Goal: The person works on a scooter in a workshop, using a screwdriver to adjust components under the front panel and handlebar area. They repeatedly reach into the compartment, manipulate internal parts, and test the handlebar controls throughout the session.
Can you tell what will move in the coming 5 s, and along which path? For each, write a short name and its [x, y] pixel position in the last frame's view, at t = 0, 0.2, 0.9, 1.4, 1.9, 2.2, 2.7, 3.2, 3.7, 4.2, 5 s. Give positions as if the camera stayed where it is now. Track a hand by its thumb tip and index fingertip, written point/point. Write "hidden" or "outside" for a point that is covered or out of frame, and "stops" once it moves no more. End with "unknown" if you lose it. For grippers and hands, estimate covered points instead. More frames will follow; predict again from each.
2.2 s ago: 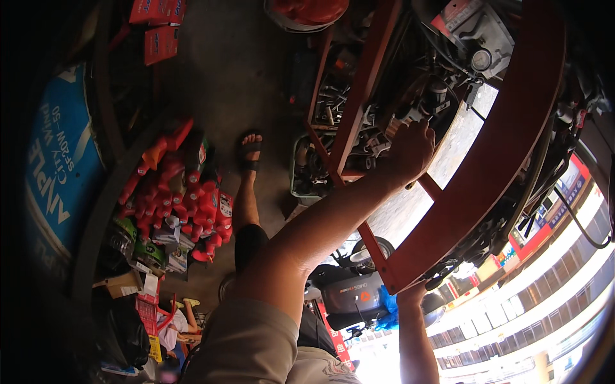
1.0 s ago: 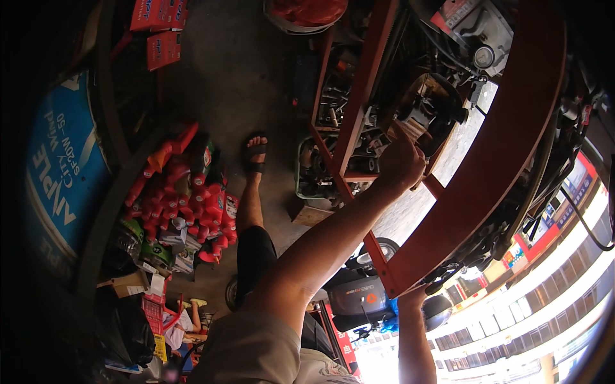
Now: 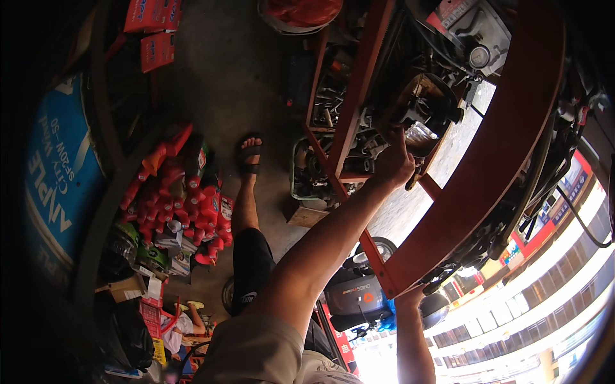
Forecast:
red-handled cutting pliers: [405, 126] [400, 127] hidden hidden [321, 283] [340, 315] [272, 323] [236, 336] [237, 337] [234, 343] [263, 353]
left hand: [408, 155]/[397, 125] [405, 149]/[391, 121] [403, 130]/[401, 124] [368, 144]/[359, 151] [318, 281]/[313, 289] [344, 310]/[338, 317] [352, 308]/[350, 308] [299, 333]/[298, 330] [264, 377]/[262, 373] [260, 376]/[258, 374] [283, 358]/[282, 355]
right hand: [432, 273]/[424, 256] [424, 269]/[421, 257] [416, 262]/[418, 254] [410, 254]/[409, 251] [349, 299]/[367, 290] [336, 321]/[342, 311] [276, 323]/[275, 320] [240, 336]/[241, 333] [240, 338]/[242, 335] [236, 344]/[236, 342] [261, 354]/[264, 352]

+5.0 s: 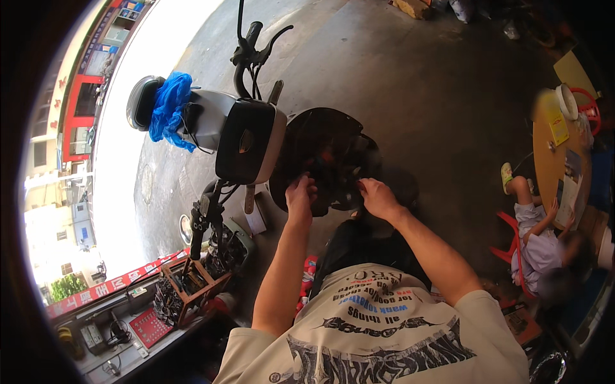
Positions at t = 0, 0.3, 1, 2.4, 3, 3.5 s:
red-handled cutting pliers: [361, 186] [342, 170] [316, 163] [315, 160] [335, 161] [400, 199]
scooter wiring bundle with connectors: [325, 161] [321, 162] [310, 164] [313, 163] [325, 156] [325, 156]
left hand: [305, 176]/[309, 173] [301, 160]/[305, 159] [303, 160]/[305, 161] [302, 162]/[305, 164] [309, 182]/[313, 185] [322, 254]/[324, 256]
right hand: [363, 190]/[360, 183] [351, 177]/[347, 172] [324, 170]/[327, 166] [323, 162]/[327, 160] [339, 173]/[343, 170] [400, 206]/[401, 210]

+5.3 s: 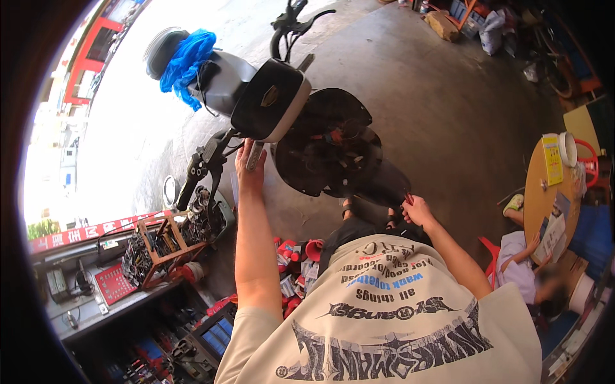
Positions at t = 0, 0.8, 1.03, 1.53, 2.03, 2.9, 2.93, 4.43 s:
red-handled cutting pliers: [407, 197] [418, 205] [412, 198] [407, 197] [414, 201] [341, 129] [340, 131] hidden
left hand: [262, 148]/[255, 138] [240, 140]/[247, 136] [247, 154]/[248, 150] [327, 143]/[323, 132] [328, 137]/[326, 138] [336, 137]/[334, 139] [335, 136]/[333, 139] [331, 154]/[325, 152]
right hand: [406, 203]/[406, 207] [415, 209]/[413, 212] [408, 202]/[408, 205] [404, 202]/[404, 204] [410, 206]/[409, 207] [337, 131]/[337, 129] [338, 131]/[339, 129] [329, 135]/[329, 136]

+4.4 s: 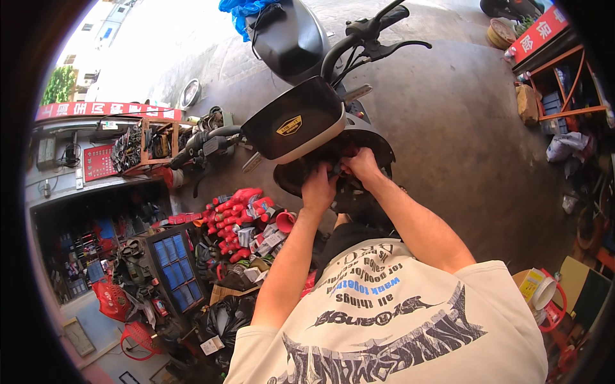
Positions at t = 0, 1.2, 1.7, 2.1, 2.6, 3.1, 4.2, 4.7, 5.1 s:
red-handled cutting pliers: hidden [358, 165] hidden hidden hidden hidden hidden [354, 145] hidden
scooter wiring bundle with connectors: [337, 167] [349, 170] [343, 175] [347, 173] [345, 175] [348, 170] [349, 170] [354, 160] [354, 163]
left hand: [334, 178]/[329, 174] [344, 179]/[338, 170] [347, 181]/[342, 171] [348, 180]/[344, 170] [346, 177]/[342, 171] [351, 176]/[347, 171] [348, 174]/[344, 169] [348, 168]/[341, 161] [350, 173]/[346, 169]
right hand: [343, 160]/[343, 160] [358, 160]/[358, 162] [349, 173]/[344, 169] [352, 171]/[347, 164] [351, 177]/[344, 166] [347, 174]/[348, 162] [348, 170]/[350, 155] [349, 154]/[351, 145] [354, 159]/[352, 151]

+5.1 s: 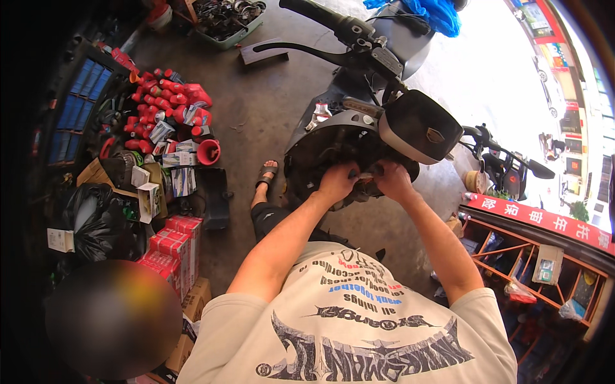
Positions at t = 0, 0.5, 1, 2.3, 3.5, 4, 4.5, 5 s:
red-handled cutting pliers: hidden hidden hidden hidden [373, 191] [371, 178] hidden hidden
scooter wiring bundle with connectors: [365, 175] [358, 174] [356, 173] [366, 175] [351, 172] [353, 167] [340, 157] [340, 157]
left hand: [357, 179]/[358, 173] [354, 178]/[356, 169] [353, 177]/[356, 169] [356, 177]/[358, 170] [351, 87]/[355, 84] [329, 72]/[326, 73] [301, 66]/[309, 68] [316, 61]/[327, 66]
right hand: [375, 175]/[376, 167] [367, 174]/[367, 167] [364, 177]/[365, 172] [371, 181]/[376, 174] [378, 175]/[378, 171] [379, 165]/[378, 161] [368, 145]/[364, 148] [377, 144]/[371, 141]

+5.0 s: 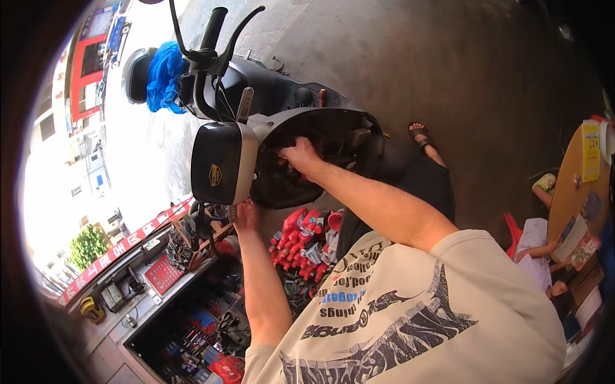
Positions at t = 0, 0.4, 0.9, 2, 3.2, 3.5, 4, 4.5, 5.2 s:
red-handled cutting pliers: hidden hidden hidden hidden hidden hidden [287, 200] [266, 192] [274, 194]
left hand: [229, 201]/[231, 189] [220, 193]/[222, 186] [215, 186]/[219, 185] [224, 195]/[226, 194] [224, 198]/[227, 192] [225, 198]/[228, 191] [223, 193]/[226, 185] [221, 194]/[224, 187] [216, 187]/[219, 179]
right hand: [278, 151]/[280, 150] [268, 148]/[275, 140] [266, 146]/[272, 133] [267, 155]/[265, 144] [260, 141]/[264, 137] [262, 140]/[268, 139] [274, 170]/[274, 170] [261, 158]/[259, 163] [269, 162]/[267, 166]

